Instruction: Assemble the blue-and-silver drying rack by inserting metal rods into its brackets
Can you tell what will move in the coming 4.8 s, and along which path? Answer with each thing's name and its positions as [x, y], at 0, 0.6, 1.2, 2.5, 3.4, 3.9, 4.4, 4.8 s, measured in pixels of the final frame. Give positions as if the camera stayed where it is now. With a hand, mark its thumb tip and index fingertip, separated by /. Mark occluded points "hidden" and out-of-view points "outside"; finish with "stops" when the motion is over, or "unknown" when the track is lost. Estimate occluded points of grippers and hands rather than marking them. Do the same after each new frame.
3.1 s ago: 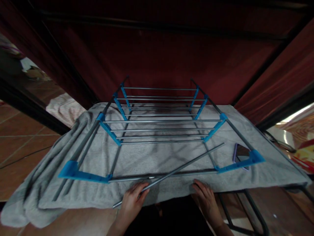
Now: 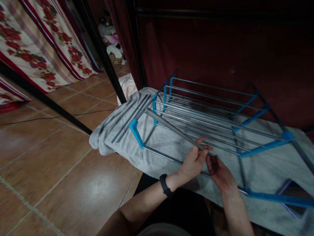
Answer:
silver metal rod: [180, 132] [249, 137] [193, 148] [201, 153] [200, 153] [200, 154] [200, 154] [196, 153]
left hand: [207, 150]/[206, 138] [211, 142]/[217, 136] [197, 151]/[202, 148] [169, 146]/[170, 145] [169, 146]/[170, 145] [169, 147]/[170, 146] [169, 147]/[170, 146] [167, 145]/[167, 145]
right hand: [213, 158]/[214, 155] [216, 163]/[216, 160] [220, 160]/[221, 158] [222, 162]/[226, 164] [223, 160]/[226, 162] [223, 161]/[226, 163] [224, 163]/[226, 162] [223, 163]/[225, 162]

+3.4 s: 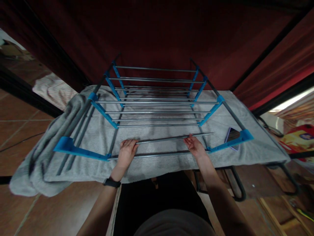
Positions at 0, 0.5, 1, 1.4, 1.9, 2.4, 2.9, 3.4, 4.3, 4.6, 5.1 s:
silver metal rod: [169, 138] [169, 139] [169, 139] [166, 140] [163, 138] [163, 137] [161, 138] [157, 137] [157, 136] [159, 137] [162, 138]
left hand: [138, 145]/[139, 144] [138, 146]/[140, 144] [138, 147]/[140, 144] [136, 145]/[137, 144] [131, 144]/[132, 138] [133, 142]/[131, 142] [127, 142]/[125, 140] [122, 140]/[125, 138] [123, 139]/[125, 138] [124, 139]/[124, 139] [126, 138]/[123, 140]

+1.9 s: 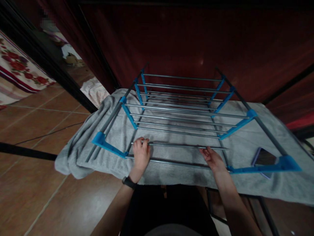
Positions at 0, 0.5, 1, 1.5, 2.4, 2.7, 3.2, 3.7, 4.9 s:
silver metal rod: [179, 146] [179, 144] [177, 146] [173, 143] [172, 142] [174, 143] [177, 145] hidden [178, 145]
left hand: [148, 146]/[149, 140] [149, 144]/[148, 144] [144, 143]/[143, 141] [139, 141]/[142, 139] [140, 140]/[143, 140] [142, 140]/[142, 140] [144, 139]/[141, 141] unknown
right hand: [206, 148]/[209, 148] [204, 147]/[208, 149] [206, 149]/[207, 147] [213, 146]/[216, 149] [212, 147]/[214, 149] stops

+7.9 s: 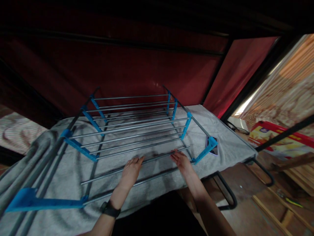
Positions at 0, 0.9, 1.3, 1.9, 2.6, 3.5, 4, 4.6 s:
left hand: [140, 165]/[144, 158] [108, 172]/[103, 168] [103, 175]/[95, 172] [100, 178]/[96, 176] [113, 173]/[110, 171] [114, 168]/[113, 166] [116, 168]/[113, 168] [117, 170]/[116, 165]
right hand: [175, 152]/[177, 152] [179, 150]/[181, 153] [178, 151]/[181, 154] [181, 152]/[183, 154] [181, 153]/[184, 154] [177, 149]/[178, 149] stops

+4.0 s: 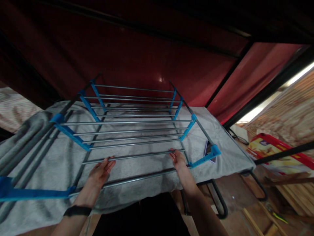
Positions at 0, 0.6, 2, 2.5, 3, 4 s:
silver metal rod: [136, 156] [136, 157] [147, 157] [146, 158] [148, 158] [137, 158]
left hand: [109, 162]/[106, 161] [110, 164]/[109, 159] [99, 162]/[96, 164] [99, 163]/[95, 165] [98, 163]/[96, 165] [108, 165]/[107, 161]

